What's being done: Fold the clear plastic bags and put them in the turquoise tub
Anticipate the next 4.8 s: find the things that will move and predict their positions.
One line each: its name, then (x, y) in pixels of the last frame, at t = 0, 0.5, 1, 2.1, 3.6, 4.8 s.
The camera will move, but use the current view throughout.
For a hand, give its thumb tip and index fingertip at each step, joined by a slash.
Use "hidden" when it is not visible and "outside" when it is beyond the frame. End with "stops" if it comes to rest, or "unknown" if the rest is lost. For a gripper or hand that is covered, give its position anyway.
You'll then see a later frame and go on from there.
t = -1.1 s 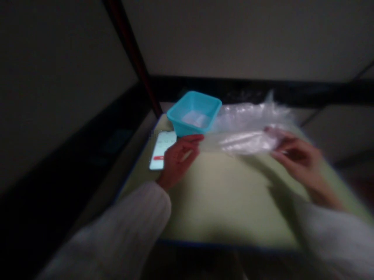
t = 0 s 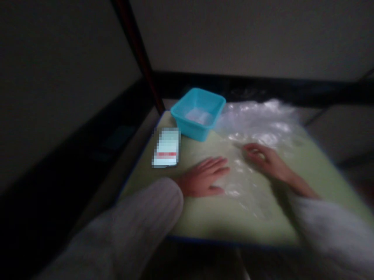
clear plastic bag: (240, 183) (242, 185) (234, 191) (234, 196) (236, 198) (237, 186)
left hand: (223, 194)/(232, 172) (226, 211)/(236, 181) (205, 160)/(208, 156) (210, 166)/(214, 158) (219, 193)/(222, 165) (212, 172)/(220, 156)
right hand: (248, 155)/(243, 150) (255, 156)/(250, 147) (239, 157)/(236, 147) (226, 177)/(220, 165) (236, 197)/(232, 165) (261, 174)/(254, 150)

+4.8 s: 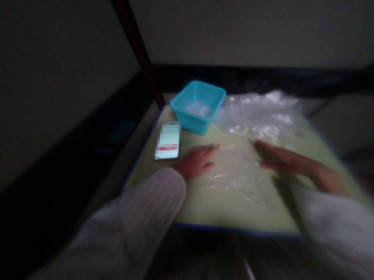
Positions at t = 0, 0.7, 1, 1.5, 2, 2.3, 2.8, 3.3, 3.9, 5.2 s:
clear plastic bag: (238, 177) (238, 177) (238, 176) (239, 176) (235, 175) (236, 174) (233, 166) (233, 167) (233, 167) (229, 180)
left hand: (213, 164)/(221, 148) (221, 180)/(229, 161) (219, 179)/(226, 159) (219, 178)/(227, 160) (222, 175)/(224, 175) (222, 177)/(224, 178) (228, 189)/(236, 188) (230, 204)/(241, 195) (230, 197)/(237, 182) (211, 158)/(217, 146)
right hand: (262, 165)/(255, 142) (259, 166)/(259, 169) (257, 175)/(267, 185) (257, 179)/(261, 185) (268, 209)/(265, 210) (269, 198)/(268, 206) (259, 159)/(253, 158) (243, 169)/(245, 170) (250, 154)/(249, 154) (259, 157)/(249, 153)

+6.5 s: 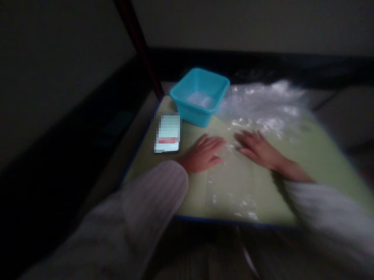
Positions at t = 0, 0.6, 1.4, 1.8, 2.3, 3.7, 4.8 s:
clear plastic bag: (231, 175) (232, 174) (231, 171) (230, 171) (232, 174) (232, 174) (234, 154)
left hand: (221, 160)/(227, 145) (218, 160)/(222, 142) (208, 147)/(212, 136) (220, 155)/(230, 144) (212, 143)/(225, 142) (218, 158)/(228, 161) (224, 163)/(228, 165)
right hand: (240, 152)/(235, 138) (233, 184)/(220, 157) (235, 224)/(209, 193) (235, 223)/(209, 195) (255, 164)/(232, 166) (242, 180)/(243, 183) (254, 139)/(244, 149)

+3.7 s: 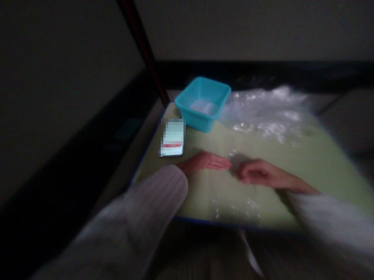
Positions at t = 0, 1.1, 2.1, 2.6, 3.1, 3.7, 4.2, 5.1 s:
clear plastic bag: (234, 178) (235, 159) (232, 150) (232, 150) (231, 152) (231, 152) stops
left hand: (220, 162)/(230, 165) (225, 167)/(230, 169) (220, 160)/(224, 157) unknown
right hand: (243, 184)/(244, 187) (254, 144)/(245, 153) (247, 155)/(250, 161) (248, 156)/(250, 146) (246, 159)/(247, 145) (245, 154)/(244, 142) (240, 157)/(236, 144) (245, 178)/(237, 160)

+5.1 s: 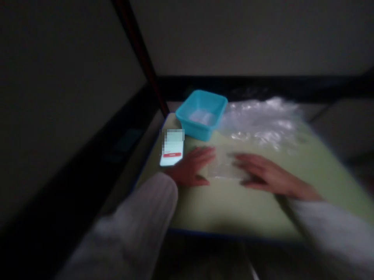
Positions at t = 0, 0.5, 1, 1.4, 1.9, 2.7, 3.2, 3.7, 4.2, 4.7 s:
clear plastic bag: (227, 162) (227, 162) (227, 162) (228, 161) (228, 160) (228, 160) (237, 167) (226, 170) stops
left hand: (209, 186)/(216, 158) (213, 186)/(219, 171) (215, 185)/(218, 171) (214, 178)/(217, 170) (216, 182)/(217, 169) (213, 175)/(217, 169) (212, 169)/(216, 167) unknown
right hand: (245, 187)/(236, 168) (245, 182)/(246, 185) (246, 179)/(246, 182) (247, 181)/(243, 178) (249, 179)/(243, 175) (249, 174)/(243, 170) (261, 163)/(261, 168) (245, 158)/(250, 163) (252, 182)/(260, 189) (230, 192)/(233, 193)

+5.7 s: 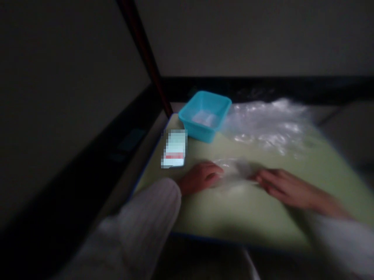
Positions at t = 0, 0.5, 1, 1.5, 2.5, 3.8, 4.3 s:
clear plastic bag: (235, 171) (232, 165) stops
left hand: (219, 176)/(224, 175) (218, 164)/(216, 153) (214, 165)/(213, 148) (229, 167)/(231, 153) (221, 167)/(220, 153) (215, 156)/(220, 157) (219, 158)/(222, 151)
right hand: (263, 185)/(256, 187) (248, 153)/(251, 159) (250, 156)/(250, 152) (238, 168)/(232, 153) (245, 160)/(244, 152) (240, 160)/(243, 149) (240, 154)/(245, 142)

